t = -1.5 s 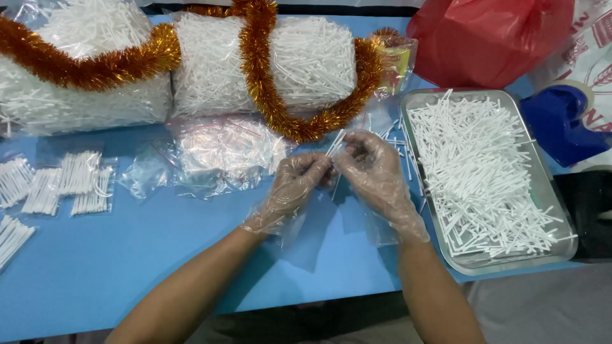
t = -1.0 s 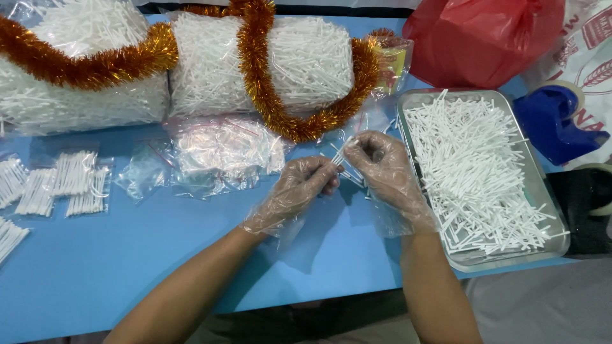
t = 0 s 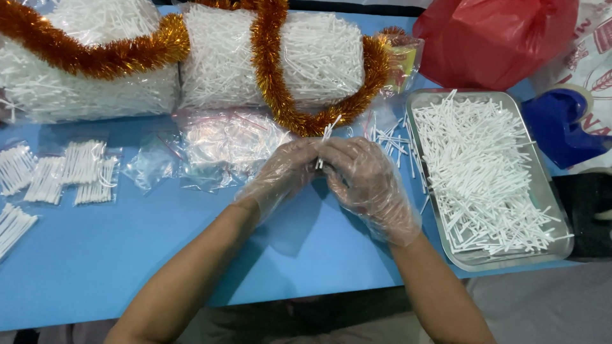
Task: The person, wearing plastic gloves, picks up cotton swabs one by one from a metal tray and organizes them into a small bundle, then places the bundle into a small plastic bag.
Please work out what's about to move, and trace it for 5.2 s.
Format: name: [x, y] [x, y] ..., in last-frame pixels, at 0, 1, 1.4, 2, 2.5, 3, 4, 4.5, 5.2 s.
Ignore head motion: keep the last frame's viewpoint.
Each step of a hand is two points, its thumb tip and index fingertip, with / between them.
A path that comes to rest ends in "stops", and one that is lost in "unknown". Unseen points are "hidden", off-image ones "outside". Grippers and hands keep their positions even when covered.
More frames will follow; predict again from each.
small bundle of white cotton swabs: [324, 143] [325, 141] [337, 151] [333, 146] [323, 135] [332, 142] [339, 152] [341, 157] [325, 184]
left hand: [330, 140]/[336, 139] [324, 143]/[333, 149] [338, 152]/[346, 162] [328, 153]/[336, 164] [329, 141]/[336, 146] [333, 148]/[342, 157] [336, 160]/[346, 158] [339, 161]/[346, 170] [322, 190]/[325, 192]
right hand: [321, 164]/[317, 152] [356, 143]/[359, 152] [347, 140]/[349, 144] [350, 161]/[346, 159] [329, 156]/[328, 163] [329, 160]/[336, 170] [352, 136]/[348, 130] [353, 143]/[344, 138] [326, 175]/[326, 180]

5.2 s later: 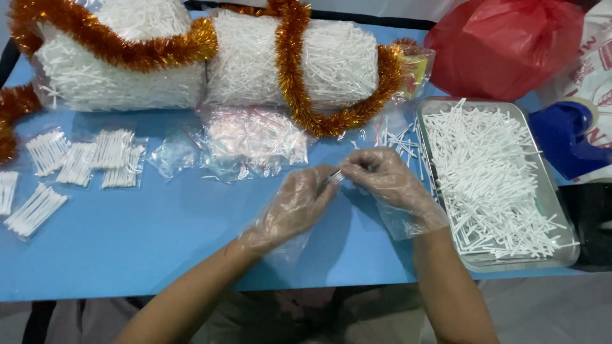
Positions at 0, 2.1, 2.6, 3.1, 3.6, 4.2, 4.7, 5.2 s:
small bundle of white cotton swabs: [337, 176] [271, 195] stops
small bundle of white cotton swabs: hidden [357, 154] [375, 148] [358, 150] [356, 152] [358, 150] [354, 151] [348, 154]
left hand: [335, 179]/[337, 183] [352, 197]/[343, 203] [347, 181]/[344, 177] [359, 170]/[357, 181] [358, 164]/[346, 194] [356, 161]/[353, 181] [354, 155]/[358, 170] [351, 154]/[356, 165]
right hand: [339, 165]/[339, 171] [369, 176]/[376, 173] [373, 155]/[383, 164] [347, 153]/[349, 167] [346, 157]/[350, 170] [355, 153]/[355, 172] [351, 151]/[355, 176] [348, 159]/[353, 183]

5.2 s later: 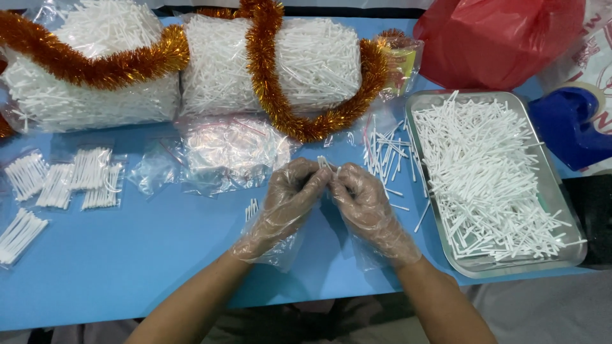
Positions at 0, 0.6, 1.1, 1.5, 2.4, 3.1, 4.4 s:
small bundle of white cotton swabs: [326, 167] [330, 170] [322, 168] [312, 163] [312, 163] [316, 166] [327, 188]
left hand: [328, 167]/[336, 178] [335, 174]/[338, 194] [328, 167]/[338, 172] [315, 143]/[323, 146] [311, 146]/[319, 148] [322, 155]/[329, 172] [337, 184]/[343, 195]
right hand: [327, 172]/[333, 197] [331, 179]/[333, 205] [321, 183]/[327, 203] [321, 184]/[324, 184] [322, 180]/[328, 177] [350, 167]/[353, 167] [338, 172]/[331, 174]

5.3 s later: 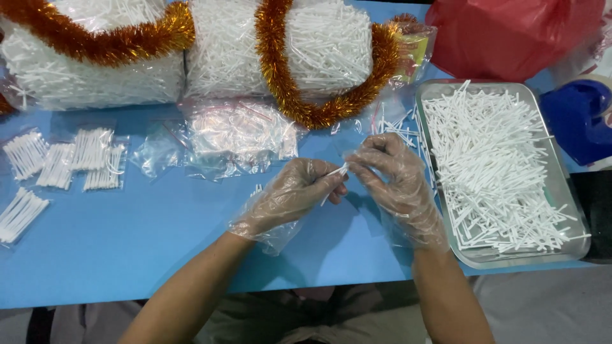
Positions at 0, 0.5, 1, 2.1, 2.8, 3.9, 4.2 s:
small bundle of white cotton swabs: [337, 177] [329, 159] [343, 174] [324, 168] [311, 192] [267, 200] [267, 200]
left hand: [344, 175]/[349, 190] [333, 155]/[342, 162] [347, 174]/[357, 186] [324, 169]/[341, 176] [266, 184]/[268, 173] [258, 233]/[241, 215] [310, 216]/[301, 209]
right hand: [352, 164]/[350, 155] [351, 176]/[353, 182] [339, 188]/[337, 200] [322, 181]/[318, 205] [303, 207]/[309, 221] [309, 212]/[317, 202] [372, 179]/[388, 180]

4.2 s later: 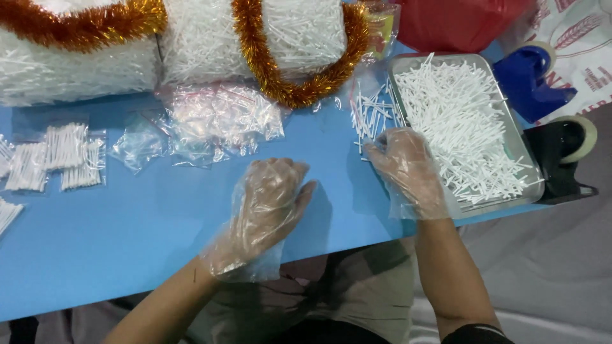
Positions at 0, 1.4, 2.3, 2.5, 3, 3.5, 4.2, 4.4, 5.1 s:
small bundle of white cotton swabs: hidden hidden [382, 96] [382, 93] [350, 107] [343, 103] [327, 104] [346, 117] [352, 129]
left hand: [311, 184]/[302, 179] [344, 157]/[339, 155] [344, 147]/[341, 143] [349, 137]/[345, 130] [369, 113]/[359, 116] [358, 101]/[363, 111] [331, 108]/[341, 112] [346, 119]/[353, 135] [352, 128]/[347, 151]
right hand: [364, 145]/[377, 146] [403, 105]/[401, 120] [372, 113]/[384, 103] [372, 112]/[382, 101] [350, 123]/[343, 135] [344, 125]/[342, 139] [364, 116]/[363, 111] [367, 108]/[360, 102] [371, 115]/[366, 118]

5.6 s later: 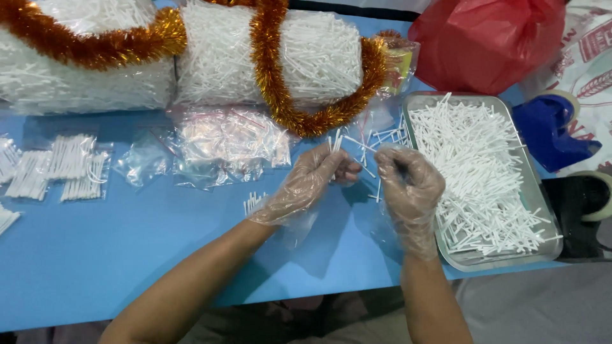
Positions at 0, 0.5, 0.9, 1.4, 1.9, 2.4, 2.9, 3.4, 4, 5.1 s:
small bundle of white cotton swabs: [335, 151] [335, 149] [343, 151] [354, 159] [353, 160] [338, 154] [341, 152] [345, 152] [353, 155] [340, 151]
left hand: [345, 148]/[355, 164] [349, 144]/[360, 144] [350, 152]/[362, 162] [348, 166]/[350, 181] [352, 166]/[361, 177] [347, 150]/[357, 154] [357, 145]/[363, 160] [364, 147]/[366, 167] [348, 161]/[353, 167] [351, 149]/[359, 161]
right hand: [382, 156]/[383, 154] [344, 165]/[339, 167] [356, 156]/[357, 154] [355, 159]/[366, 154] [387, 153]/[393, 157] [346, 168]/[350, 172] [341, 164]/[344, 171] [346, 159]/[345, 172] [352, 156]/[362, 168] [346, 168]/[352, 172]

